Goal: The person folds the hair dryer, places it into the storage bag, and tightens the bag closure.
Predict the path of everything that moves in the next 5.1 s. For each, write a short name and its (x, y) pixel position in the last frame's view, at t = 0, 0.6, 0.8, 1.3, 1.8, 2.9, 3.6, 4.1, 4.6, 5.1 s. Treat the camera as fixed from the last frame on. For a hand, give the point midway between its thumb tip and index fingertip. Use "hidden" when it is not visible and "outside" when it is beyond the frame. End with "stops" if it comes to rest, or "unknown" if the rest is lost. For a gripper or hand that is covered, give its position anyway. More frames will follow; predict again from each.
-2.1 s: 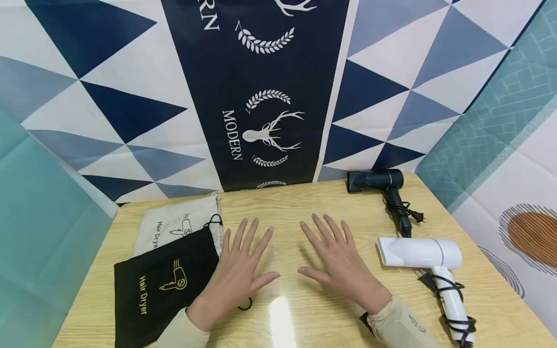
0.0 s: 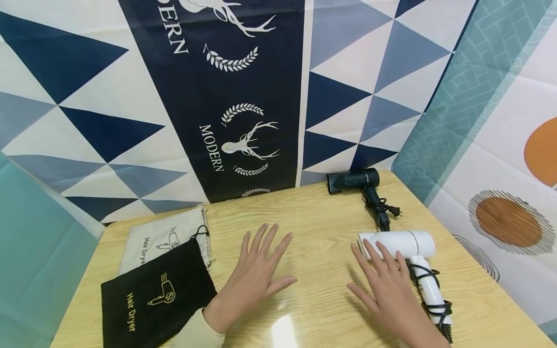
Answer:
white folding hair dryer: (409, 252) (409, 252) (409, 252) (409, 252) (409, 252) (409, 252) (409, 255) (400, 260) stops
left hand: (302, 257) (324, 246) (329, 247) (340, 247) (352, 246) (369, 247) (380, 247) (386, 248) (394, 258) (395, 261)
right hand: (358, 265) (393, 265) (399, 265) (416, 268) (424, 272) (449, 284) (443, 299) stops

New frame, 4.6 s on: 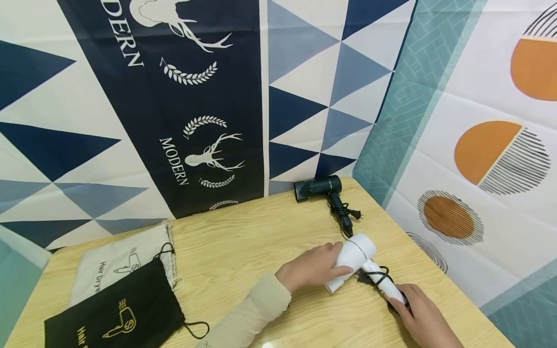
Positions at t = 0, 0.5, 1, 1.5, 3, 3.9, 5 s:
white folding hair dryer: (359, 261) (358, 260) (360, 257) (355, 249) (320, 253) (291, 253) (259, 259)
left hand: (357, 258) (357, 261) (359, 255) (353, 244) (326, 240) (300, 238) (268, 242)
right hand: (401, 294) (399, 294) (398, 292) (400, 279) (367, 269) (342, 262) (311, 262)

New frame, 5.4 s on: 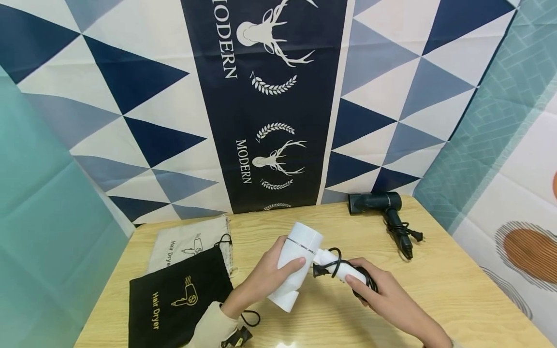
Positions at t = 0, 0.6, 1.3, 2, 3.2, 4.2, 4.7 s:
white folding hair dryer: (305, 263) (295, 259) (289, 254) (274, 253) stops
left hand: (310, 247) (300, 243) (292, 238) (274, 231) (273, 234) stops
right hand: (353, 272) (342, 266) (335, 260) (317, 252) (313, 260) stops

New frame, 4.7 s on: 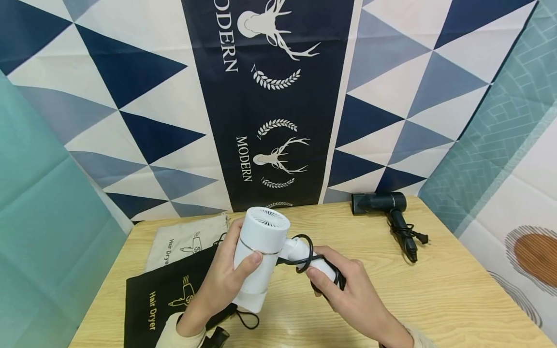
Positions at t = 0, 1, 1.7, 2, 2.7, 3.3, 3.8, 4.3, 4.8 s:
white folding hair dryer: (272, 254) (273, 254) (279, 256) (278, 256) (282, 255) (283, 257) (286, 258) stops
left hand: (270, 237) (272, 235) (277, 234) (276, 234) (280, 234) (282, 235) (286, 236) (285, 240) (283, 242)
right hand: (314, 264) (316, 261) (317, 255) (316, 257) (320, 255) (319, 250) (320, 261) stops

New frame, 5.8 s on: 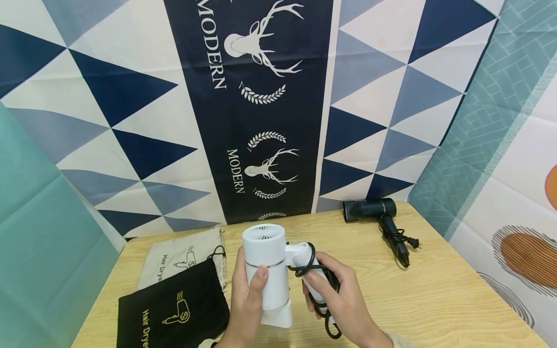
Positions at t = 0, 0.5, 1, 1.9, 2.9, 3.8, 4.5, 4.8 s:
white folding hair dryer: (278, 273) (279, 273) (279, 273) (280, 276) (283, 281) (284, 281) (284, 295) (284, 297)
left hand: (273, 253) (274, 253) (274, 253) (275, 253) (278, 260) (280, 260) (281, 272) (281, 273)

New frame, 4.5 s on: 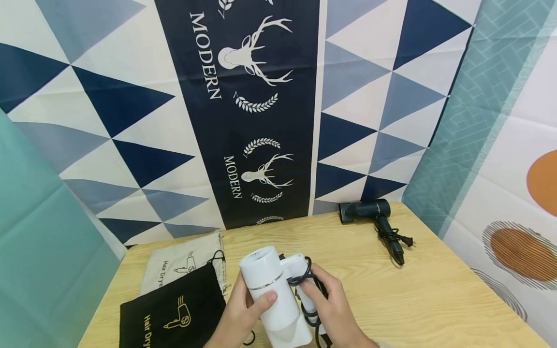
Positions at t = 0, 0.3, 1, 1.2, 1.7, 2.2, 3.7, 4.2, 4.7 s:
white folding hair dryer: (281, 294) (281, 296) (273, 290) (273, 289) (271, 285) (275, 285) (292, 285) (291, 288) (292, 291)
left hand: (278, 272) (277, 273) (263, 266) (265, 267) (264, 264) (267, 265) (230, 280) (226, 295) (219, 299)
right hand: (304, 273) (310, 275) (317, 318) (319, 319) (324, 322) (330, 318) (342, 302) stops

